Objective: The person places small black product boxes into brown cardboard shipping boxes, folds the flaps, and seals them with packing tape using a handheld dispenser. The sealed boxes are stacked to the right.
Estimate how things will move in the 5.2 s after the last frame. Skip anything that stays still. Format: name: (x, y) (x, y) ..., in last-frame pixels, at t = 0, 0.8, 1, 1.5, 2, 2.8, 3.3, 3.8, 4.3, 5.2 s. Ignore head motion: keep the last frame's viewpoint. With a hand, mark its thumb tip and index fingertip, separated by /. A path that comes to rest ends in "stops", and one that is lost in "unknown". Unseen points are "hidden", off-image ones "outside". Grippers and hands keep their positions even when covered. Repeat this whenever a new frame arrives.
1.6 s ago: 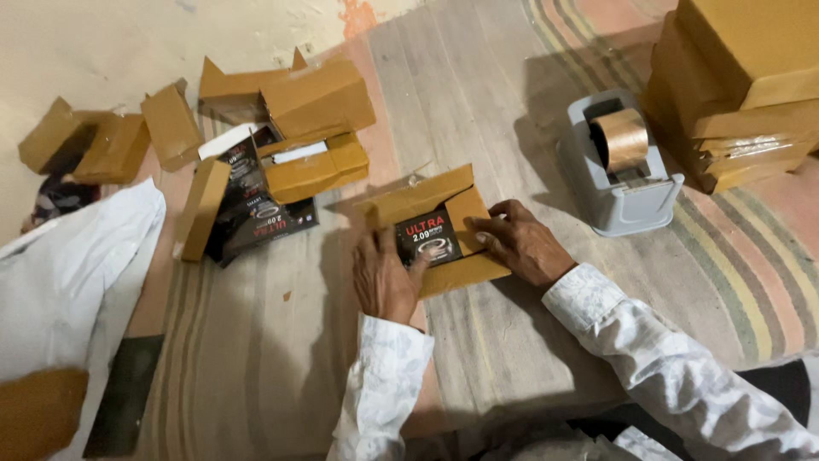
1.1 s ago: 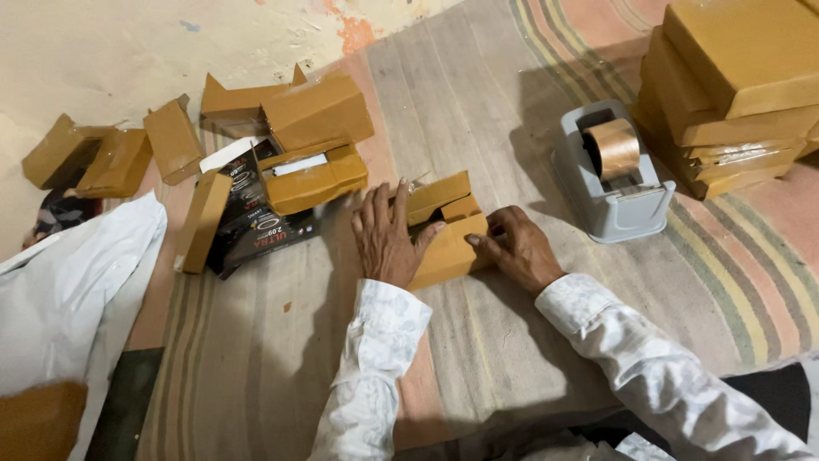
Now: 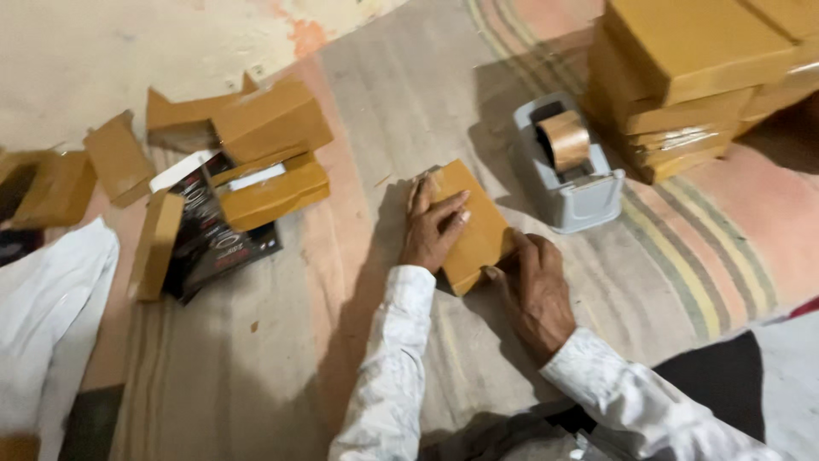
brown cardboard shipping box: (466, 227) (453, 207) (450, 212) (447, 215) (447, 213) (445, 214) (454, 211) (446, 224) stops
strip of clear tape: hidden hidden hidden (573, 145) (579, 192) (574, 208) (550, 232) (456, 208) (455, 218) (460, 218)
left hand: (464, 214)/(463, 191) (554, 229)/(470, 180) (556, 215)/(470, 179) (562, 217)/(469, 178) (560, 216)/(470, 179) (558, 219)/(472, 179) (538, 227)/(462, 183) (483, 265)/(461, 235) (475, 256)/(466, 240) (466, 275)/(461, 251)
right hand: (490, 266)/(514, 228) (600, 172)/(617, 165) (568, 169)/(594, 151) (574, 150)/(595, 131) (588, 199)/(609, 191) (579, 215)/(583, 224) (572, 239)/(576, 230) (461, 201)/(480, 157) (449, 206)/(480, 203) (476, 239)/(514, 178)

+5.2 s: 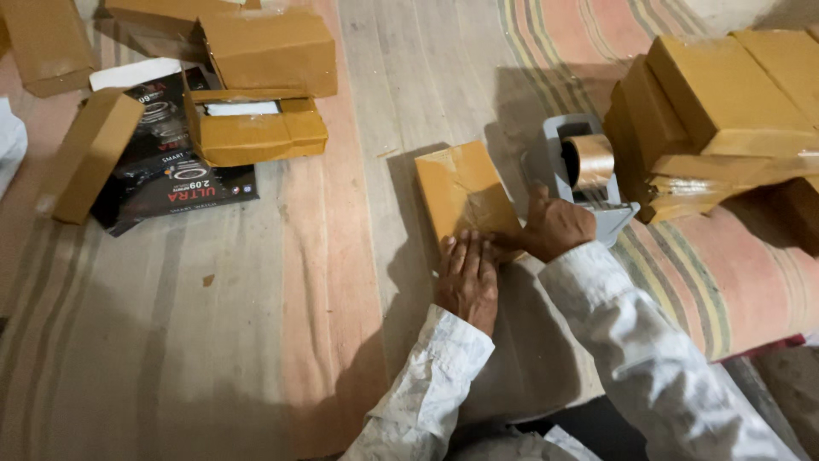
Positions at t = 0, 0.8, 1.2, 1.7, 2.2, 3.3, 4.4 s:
brown cardboard shipping box: (467, 205) (458, 192) (481, 203) (447, 221) (442, 218) (428, 192) (432, 197)
left hand: (483, 267)/(481, 242) (470, 259)/(471, 246) (498, 167)/(481, 136) (430, 197)/(400, 185) (432, 185)/(419, 188) (423, 171)/(405, 156) (425, 193)/(403, 159)
right hand: (490, 232)/(536, 180) (418, 201)/(436, 153) (442, 247)/(456, 197) (441, 209)/(463, 177) (441, 196)/(458, 187) (428, 175)/(448, 156) (433, 189)/(460, 148)

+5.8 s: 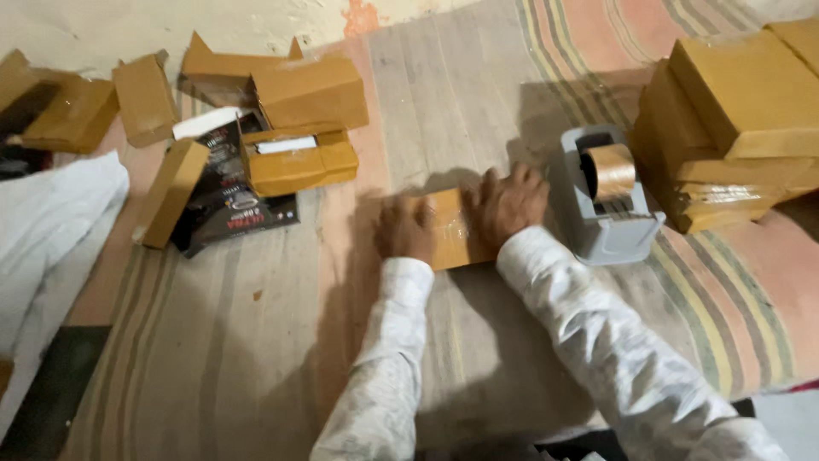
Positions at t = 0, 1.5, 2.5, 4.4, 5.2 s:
brown cardboard shipping box: (454, 228) (458, 187) (454, 179) hidden hidden
creased yellow-brown cardboard box: (299, 159) (299, 159) (299, 159) (299, 159) (345, 166)
strip of clear tape: (450, 228) hidden (454, 171) hidden hidden
left hand: (433, 200)/(407, 188) (459, 206)/(449, 178) (418, 159)/(391, 153) (372, 267)/(377, 258) (343, 172)/(351, 179)
right hand: (470, 188)/(493, 177) (479, 204)/(478, 171) (484, 158)/(492, 135) unknown

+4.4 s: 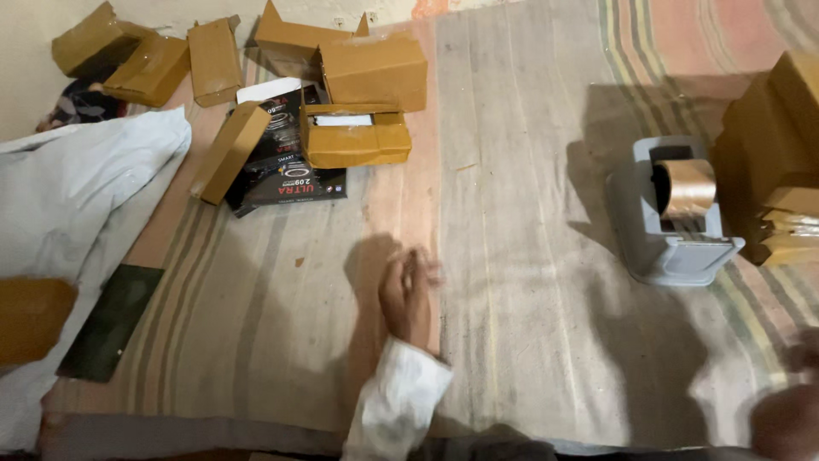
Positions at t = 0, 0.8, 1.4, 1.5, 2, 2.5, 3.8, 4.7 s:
creased yellow-brown cardboard box: (356, 136) (401, 162) (465, 228) (461, 228) (456, 253) (458, 269) (471, 252) (482, 272)
black ULTRA product box: (292, 183) (292, 183) (292, 183) (292, 183) (292, 183) (292, 183) (320, 197) (482, 240)
left hand: (418, 260)/(423, 252) (398, 168)/(404, 176) (478, 244)/(457, 227) (474, 233)/(448, 217) (468, 268)/(457, 277) (452, 310)/(432, 231) (342, 222)/(345, 217) (476, 288)/(461, 283)

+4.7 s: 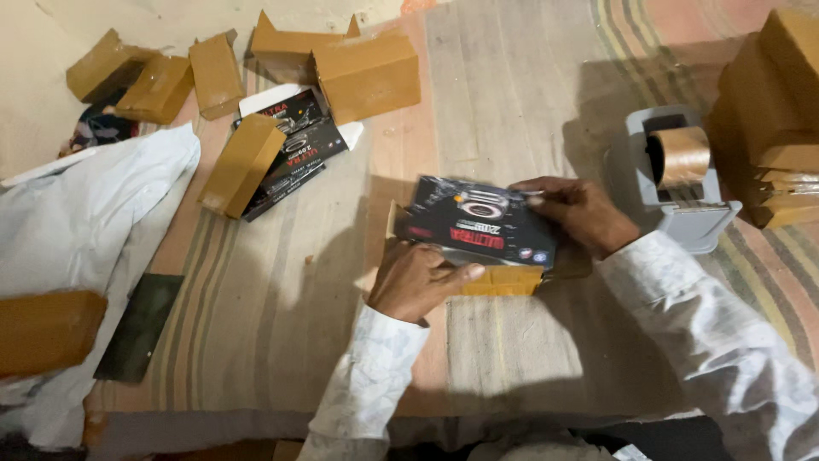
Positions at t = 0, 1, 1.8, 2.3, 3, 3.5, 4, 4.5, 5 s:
black ULTRA product box: (480, 222) (525, 215) (536, 251) (523, 230) (473, 254) (466, 240) hidden hidden hidden
left hand: (477, 271)/(464, 267) (425, 239)/(435, 219) (441, 206)/(407, 211) (442, 257)/(428, 274) (442, 285)/(431, 281) (450, 261)/(419, 220) (470, 279)/(443, 247) (478, 274)/(449, 230) (510, 299)/(517, 217)
right hand: (532, 206)/(515, 195) (581, 197)/(569, 203) (576, 211)/(569, 218) (573, 195)/(569, 202) (536, 251)/(540, 238) (527, 256)/(529, 244) (527, 214)/(513, 211) (504, 284)/(519, 201) (536, 295)/(535, 189)

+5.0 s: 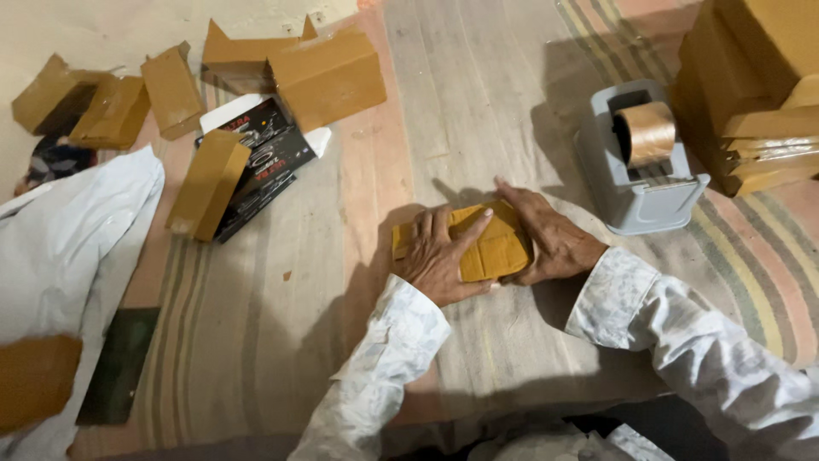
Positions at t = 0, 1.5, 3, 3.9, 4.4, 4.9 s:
strip of clear tape: hidden hidden (649, 180) (645, 210) (623, 247) (445, 236)
left hand: (489, 294)/(487, 212) (511, 276)/(508, 210) (606, 223)/(509, 186) (601, 219)/(514, 181) (551, 234)/(484, 194) (513, 261)/(483, 228)
right hand: (513, 287)/(501, 182) (628, 213)/(627, 199) (673, 181)/(668, 201) (649, 204)/(647, 223) (642, 255)/(645, 269) (466, 226)/(435, 185)

